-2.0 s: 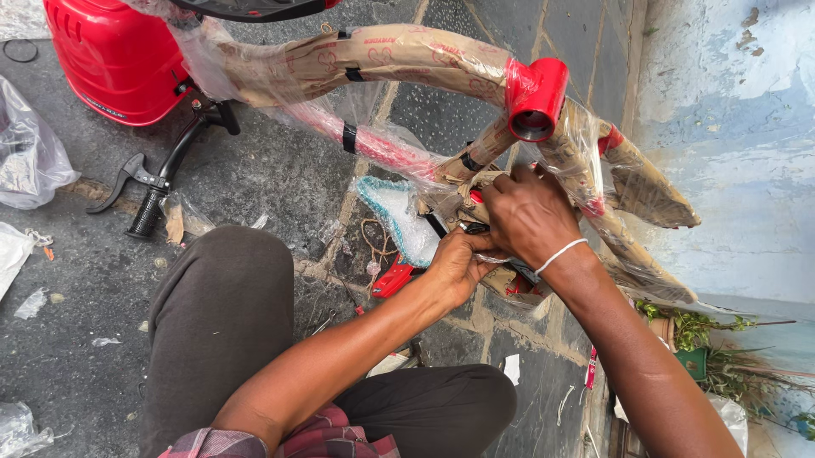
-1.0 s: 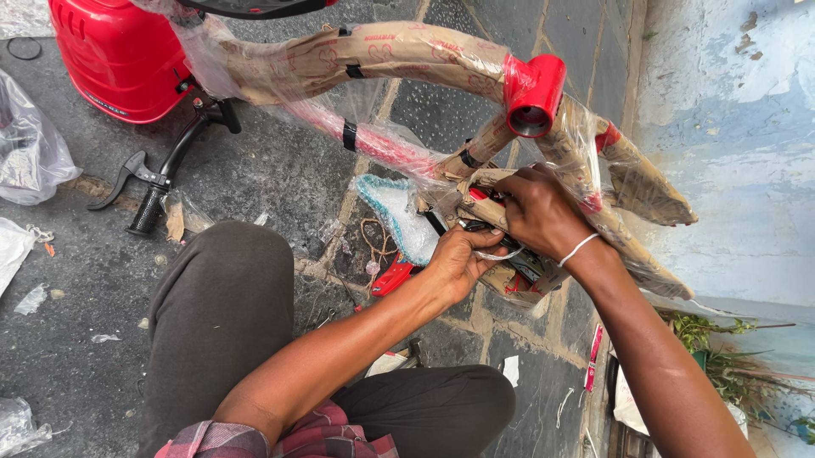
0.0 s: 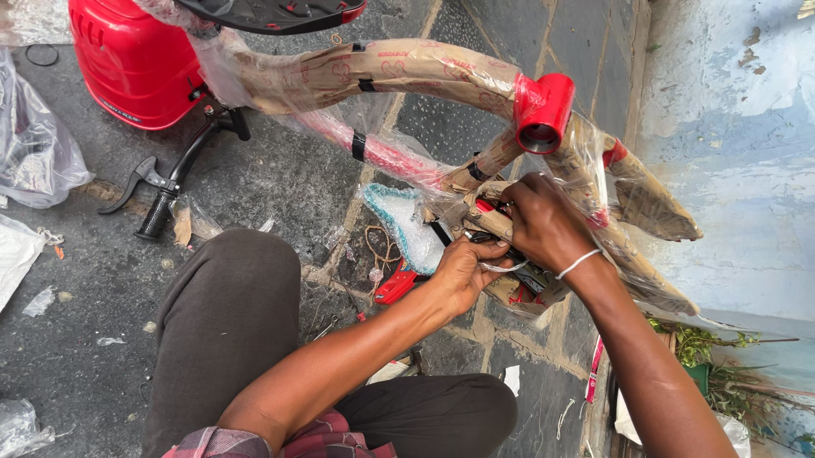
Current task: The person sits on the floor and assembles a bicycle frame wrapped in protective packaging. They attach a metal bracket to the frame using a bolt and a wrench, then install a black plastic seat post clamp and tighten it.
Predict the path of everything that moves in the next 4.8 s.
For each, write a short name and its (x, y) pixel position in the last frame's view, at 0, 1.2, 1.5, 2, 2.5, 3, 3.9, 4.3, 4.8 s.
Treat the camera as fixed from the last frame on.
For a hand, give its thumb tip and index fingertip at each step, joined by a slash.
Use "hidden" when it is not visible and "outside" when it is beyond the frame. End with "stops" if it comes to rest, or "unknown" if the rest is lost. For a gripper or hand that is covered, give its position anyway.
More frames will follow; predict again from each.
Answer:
right hand: (512, 208)/(507, 200) (502, 205)/(524, 202) (501, 205)/(524, 202) (507, 204)/(522, 201) (502, 204)/(524, 201) (501, 203)/(511, 199) (511, 212)/(512, 205) (520, 209)/(522, 200) (517, 209)/(511, 200)

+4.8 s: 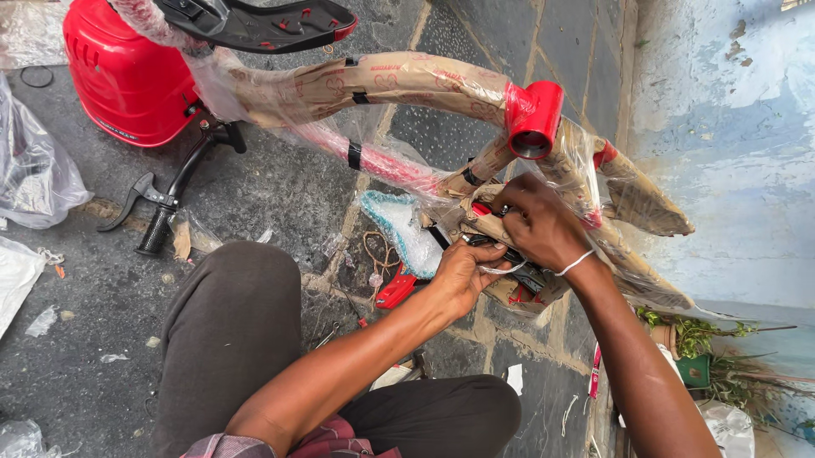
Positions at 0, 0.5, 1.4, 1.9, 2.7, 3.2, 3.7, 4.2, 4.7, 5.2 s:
silver ring wrench: hidden hidden hidden hidden hidden (525, 291) (515, 274) (516, 272) (499, 267) (448, 211)
left hand: (497, 249)/(489, 242) (497, 249)/(491, 240) (499, 249)/(498, 241) (476, 238)/(488, 237) (484, 245)/(485, 234) (487, 251)/(487, 242) (487, 251)/(485, 238) (486, 251)/(485, 240) (487, 250)/(488, 242) (472, 257)/(474, 248)
right hand: (510, 212)/(504, 204) (507, 213)/(504, 200) (504, 217)/(495, 200) (479, 240)/(487, 226) (402, 352)/(393, 344) (542, 266)/(523, 257) (530, 249)/(511, 249) (519, 249)/(502, 251) (503, 244)/(486, 250) (465, 204)/(448, 202)

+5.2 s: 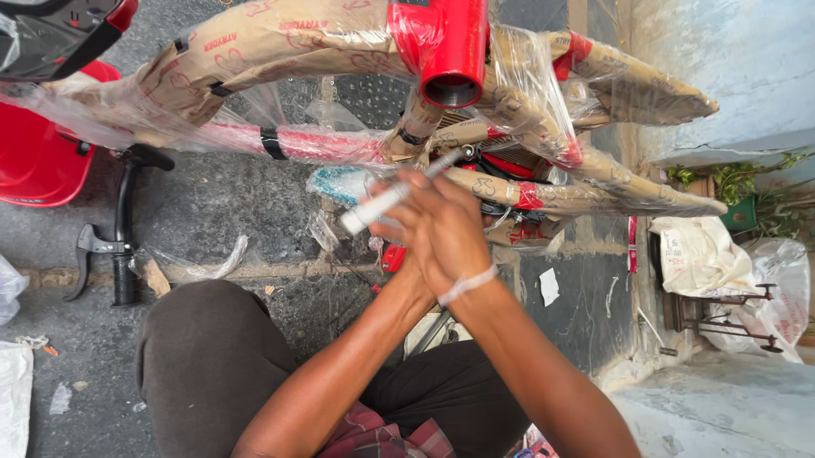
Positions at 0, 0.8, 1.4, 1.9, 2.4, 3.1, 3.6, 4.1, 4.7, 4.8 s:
silver ring wrench: (400, 190) (396, 200) (437, 235) (490, 246) (437, 219) (407, 230) (499, 233) (415, 226) (404, 220) (373, 180)
left hand: (460, 214)/(459, 203) (466, 220)/(473, 216) (474, 218)/(470, 207) (473, 221)/(467, 205) (460, 219)/(453, 211) (439, 219)/(450, 207) (464, 214)/(463, 203) (440, 203)/(446, 187) (451, 222)/(453, 219) (455, 224)/(455, 219)
right hand: (418, 177)/(399, 177) (411, 188)/(397, 185) (436, 194)/(423, 200) (482, 228)/(470, 233) (435, 207)/(424, 212) (416, 212)/(407, 218) (488, 217)/(474, 228) (429, 213)/(411, 222) (417, 193)/(397, 203) (398, 167)/(376, 175)

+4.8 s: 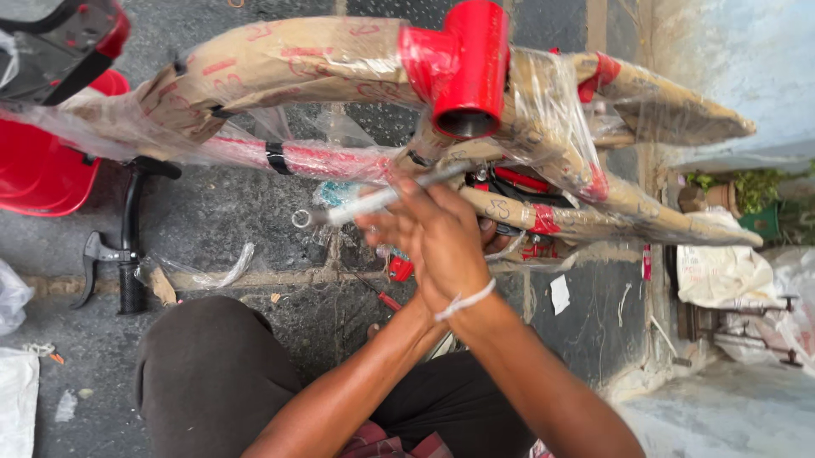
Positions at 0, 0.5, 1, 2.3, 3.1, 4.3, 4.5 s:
silver ring wrench: (386, 195) (517, 261) (392, 197) (508, 256) (482, 257) (400, 196) (419, 248)
left hand: (468, 234)/(469, 228) (487, 237)/(482, 218) (481, 233)/(477, 218) (489, 230)/(484, 220) (481, 228)/(473, 216) (479, 235)/(481, 221) (433, 244)/(435, 221)
right hand: (413, 183)/(389, 189) (501, 235)/(483, 244) (400, 194)/(384, 194) (504, 239)/(485, 246) (478, 245)/(458, 246) (410, 194)/(391, 200) (423, 240)/(407, 238)

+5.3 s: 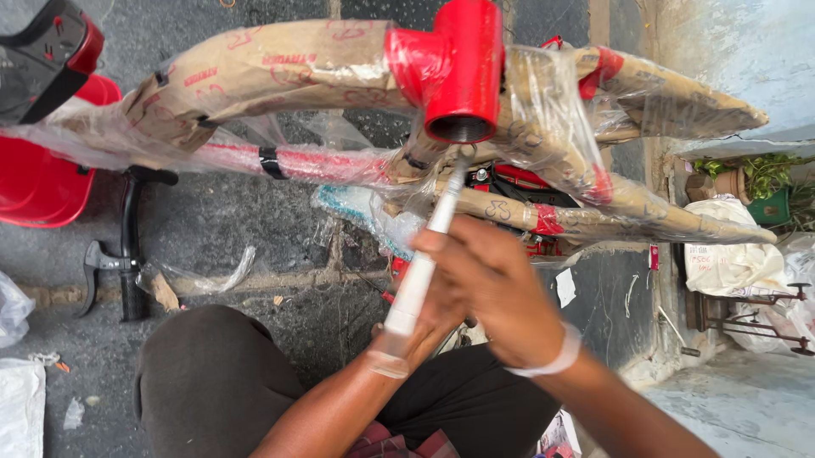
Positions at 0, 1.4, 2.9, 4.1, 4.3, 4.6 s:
silver ring wrench: (427, 254) (508, 266) (505, 269) (438, 263) (512, 278) (534, 272)
left hand: (481, 252)/(480, 240) (489, 237)/(481, 225) (489, 243)/(489, 228) (488, 254)/(497, 237) (492, 240)/(488, 227) (497, 233)/(491, 219)
right hand: (432, 243)/(420, 255) (507, 250)/(486, 264) (496, 253)/(481, 263) (445, 256)/(424, 254) (513, 266)/(493, 278) (531, 254)/(513, 276)

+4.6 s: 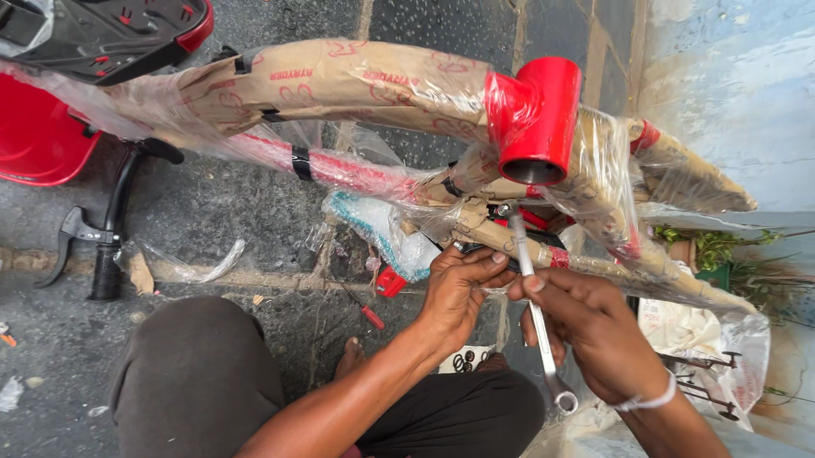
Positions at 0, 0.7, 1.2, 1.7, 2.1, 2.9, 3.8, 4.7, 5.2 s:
silver ring wrench: (534, 300) (458, 279) (530, 303) (423, 251) (540, 300) (538, 301) (506, 300) (540, 295) (430, 259)
left hand: (499, 258)/(493, 244) (497, 266)/(490, 255) (501, 261)/(496, 250) (446, 260)/(446, 247) (497, 261)/(492, 249) (501, 261)/(498, 249) (492, 263)/(488, 250) (497, 256)/(495, 245) (497, 267)/(498, 259)
right hand: (534, 283)/(513, 301) (471, 266)/(450, 258) (541, 287)/(515, 291) (445, 249)/(423, 248) (537, 288)/(516, 300) (540, 286)/(516, 299) (505, 287)/(485, 296) (541, 271)/(516, 288) (453, 250)/(427, 254)

